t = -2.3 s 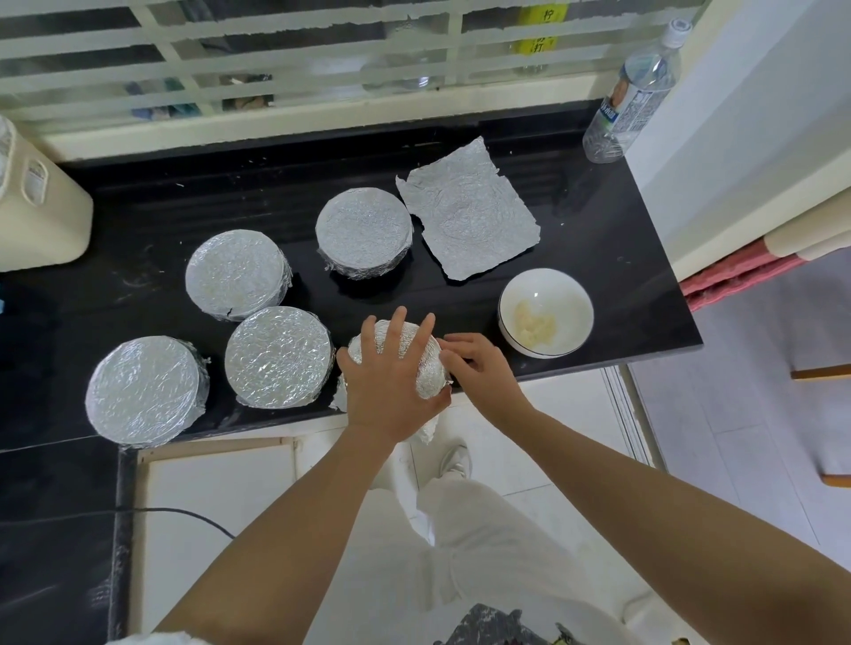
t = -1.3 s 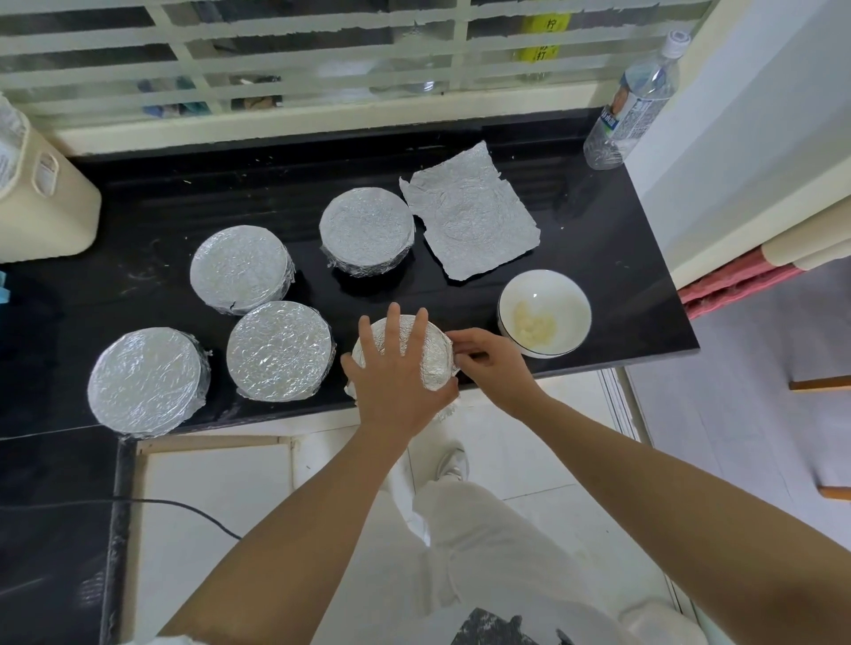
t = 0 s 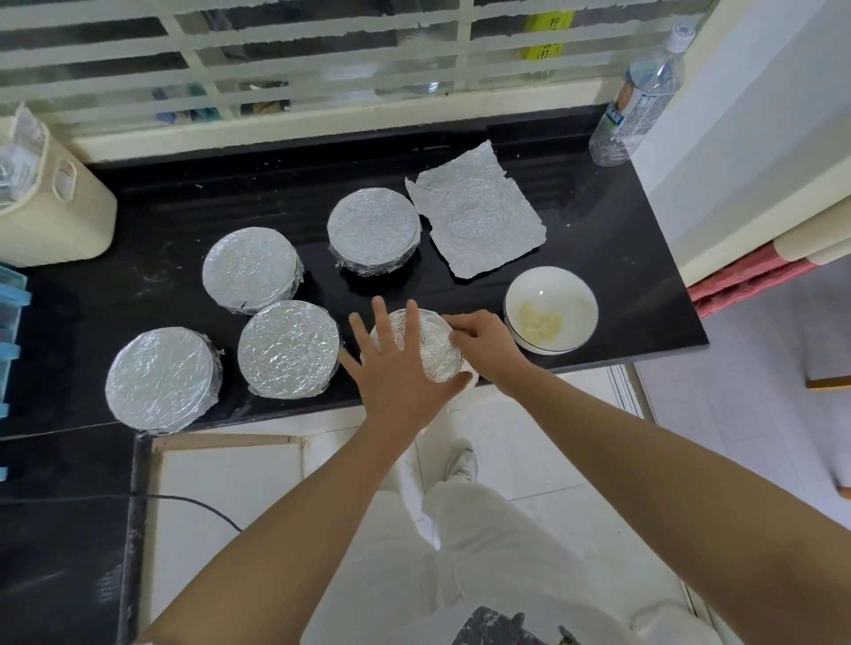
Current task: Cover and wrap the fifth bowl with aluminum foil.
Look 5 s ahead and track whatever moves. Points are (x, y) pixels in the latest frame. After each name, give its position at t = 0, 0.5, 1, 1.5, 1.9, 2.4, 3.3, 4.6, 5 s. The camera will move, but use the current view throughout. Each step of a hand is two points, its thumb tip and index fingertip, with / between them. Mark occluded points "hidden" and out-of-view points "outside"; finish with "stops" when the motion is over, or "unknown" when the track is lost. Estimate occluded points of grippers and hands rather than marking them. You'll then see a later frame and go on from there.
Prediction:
left hand: (473, 368)/(409, 300) (460, 378)/(434, 312) (459, 376)/(433, 312) (466, 372)/(432, 312) (469, 360)/(420, 302) (470, 383)/(441, 309) (463, 375)/(440, 314) (477, 366)/(432, 307) (474, 383)/(429, 301)
right hand: (459, 336)/(430, 318) (464, 361)/(455, 348) (465, 357)/(461, 358) (467, 356)/(459, 352) (458, 347)/(455, 336) (450, 325)/(450, 318) (468, 357)/(464, 358) (461, 351)/(443, 350) (458, 336)/(441, 334)

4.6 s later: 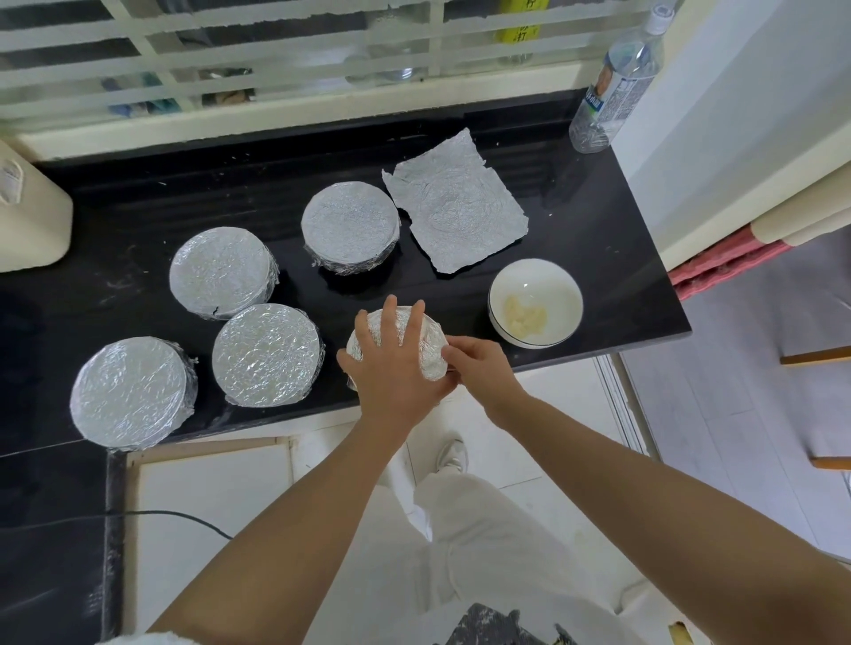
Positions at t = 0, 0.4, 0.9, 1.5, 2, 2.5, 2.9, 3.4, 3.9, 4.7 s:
left hand: (462, 364)/(414, 305) (460, 381)/(411, 299) (452, 376)/(414, 311) (452, 371)/(414, 311) (450, 373)/(416, 312) (449, 376)/(414, 307) (449, 376)/(410, 309) (450, 379)/(403, 304) (461, 371)/(405, 300) (453, 386)/(386, 317)
right hand: (446, 349)/(427, 350) (442, 334)/(425, 332) (450, 376)/(451, 353) (450, 362)/(452, 346) (464, 344)/(445, 346) (430, 307)/(407, 321) (430, 306)/(408, 321) (426, 294)/(396, 303) (451, 315)/(437, 308) (447, 326)/(434, 319)

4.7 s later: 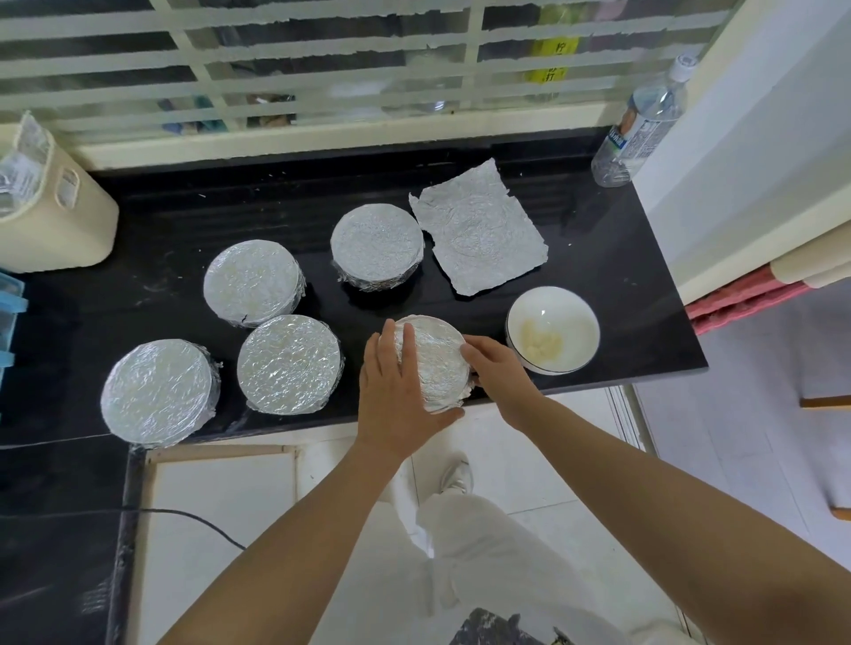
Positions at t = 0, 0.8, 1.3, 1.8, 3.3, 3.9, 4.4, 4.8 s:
left hand: (467, 406)/(405, 334) (460, 404)/(432, 333) (460, 398)/(430, 332) (459, 393)/(428, 331) (452, 388)/(423, 327) (453, 388)/(423, 326) (456, 391)/(419, 318) (433, 368)/(390, 320)
right hand: (464, 347)/(452, 340) (479, 382)/(464, 357) (470, 386)/(472, 375) (467, 385)/(467, 375) (468, 338)/(447, 326) (462, 339)/(439, 344) (459, 351)/(439, 335) (476, 330)/(466, 316)

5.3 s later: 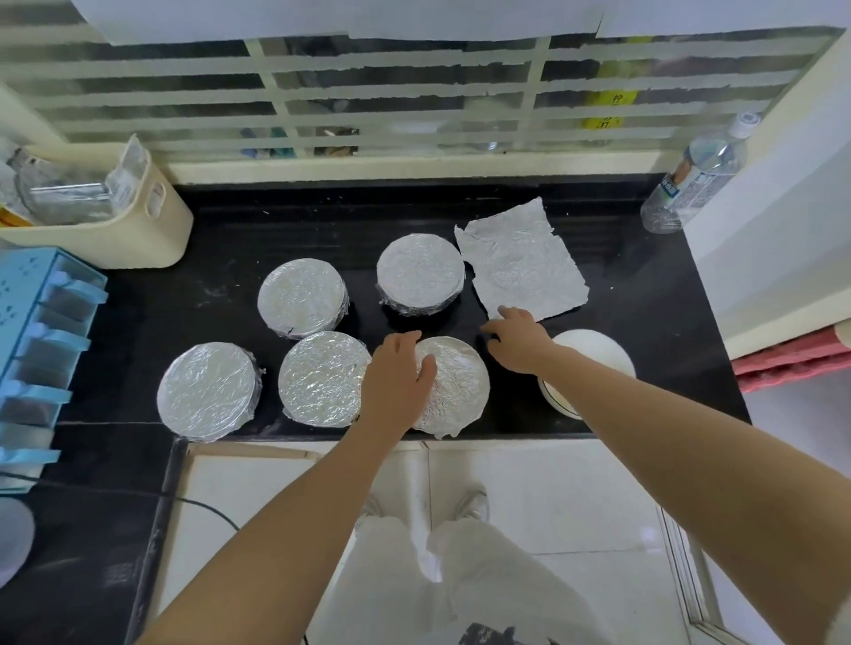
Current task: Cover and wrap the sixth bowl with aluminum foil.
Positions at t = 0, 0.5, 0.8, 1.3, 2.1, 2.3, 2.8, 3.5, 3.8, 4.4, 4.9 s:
aluminum foil sheet: (523, 262) (524, 263) (543, 242) (583, 374) (557, 370) (558, 373) (559, 374) (559, 366) (554, 370) (551, 374) (546, 375)
small white bowl with food: (588, 372) (588, 372) (588, 372) hidden hidden hidden hidden (561, 373) (556, 374) (553, 377) (548, 378)
left hand: (427, 351)/(417, 328) (429, 340)/(417, 327) (465, 328)/(450, 309) (519, 355)/(515, 340) (606, 407)/(569, 329) (604, 410)/(569, 327) (599, 434)/(576, 331) (597, 424)/(560, 322) (589, 425)/(558, 318) (578, 428)/(554, 320) (576, 425)/(552, 326)
right hand: (491, 339)/(484, 328) (509, 298)/(512, 283) (617, 254)/(624, 232) (655, 372)/(662, 352) (615, 377)/(623, 370) (614, 388)/(618, 382) (608, 414)/(611, 407) (562, 421)/(571, 327) (564, 421)/(574, 326) (559, 417)/(573, 331) (558, 418)/(576, 331)

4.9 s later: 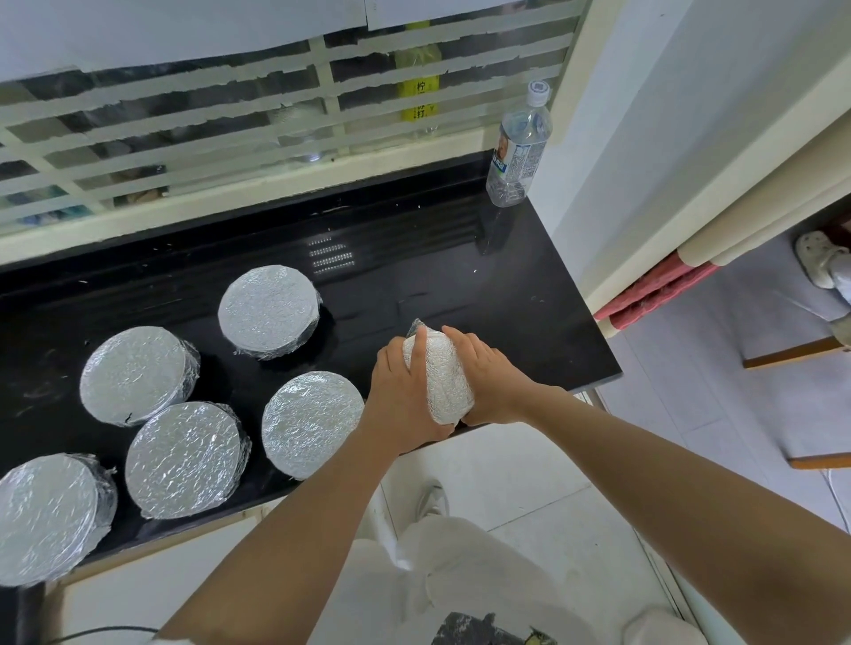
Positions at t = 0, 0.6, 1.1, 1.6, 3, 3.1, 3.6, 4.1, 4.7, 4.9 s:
left hand: (463, 421)/(416, 329) (477, 427)/(418, 322) (466, 414)/(434, 321) (467, 415)/(436, 327) (466, 413)/(433, 325) (467, 414)/(433, 326) (468, 412)/(436, 326) (466, 416)/(439, 327) (470, 404)/(437, 308) (479, 390)/(418, 325)
right hand: (443, 420)/(441, 328) (441, 420)/(443, 328) (437, 416)/(437, 332) (443, 420)/(444, 325) (480, 397)/(481, 387) (480, 395)/(480, 379) (474, 380)/(479, 364) (475, 381)/(478, 378) (472, 392)/(476, 390) (475, 392)/(475, 392)

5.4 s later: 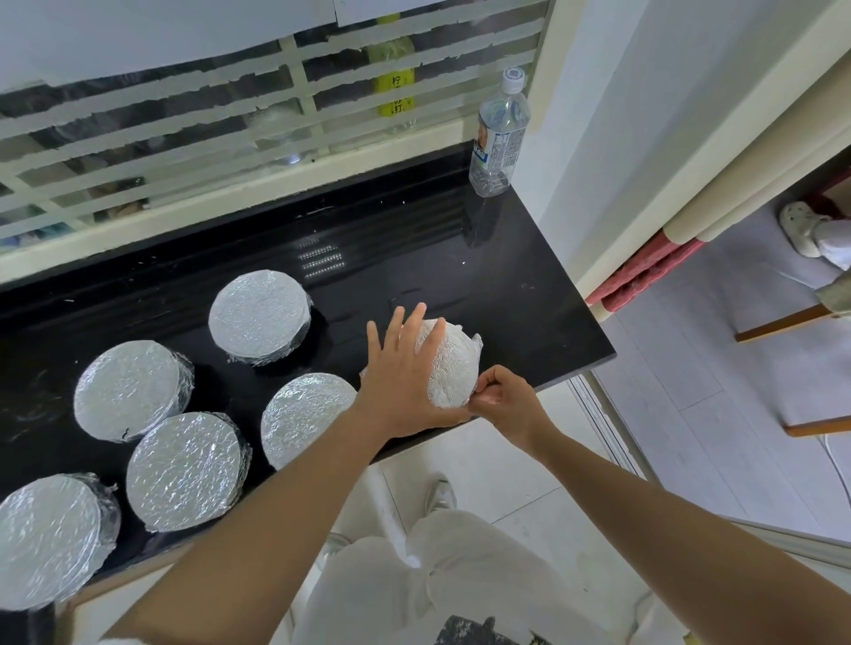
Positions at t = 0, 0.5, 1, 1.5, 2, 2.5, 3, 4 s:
left hand: (474, 409)/(439, 319) (476, 397)/(430, 335) (470, 391)/(426, 335) (450, 402)/(429, 333) (450, 402)/(430, 334) (451, 399)/(430, 334) (457, 398)/(395, 315) (456, 392)/(415, 313)
right hand: (465, 405)/(473, 391) (465, 400)/(462, 399) (467, 409)/(449, 403) (469, 373)/(466, 349) (473, 360)/(468, 367) (461, 364)/(458, 361) (458, 375)/(455, 376) (472, 387)/(467, 383)

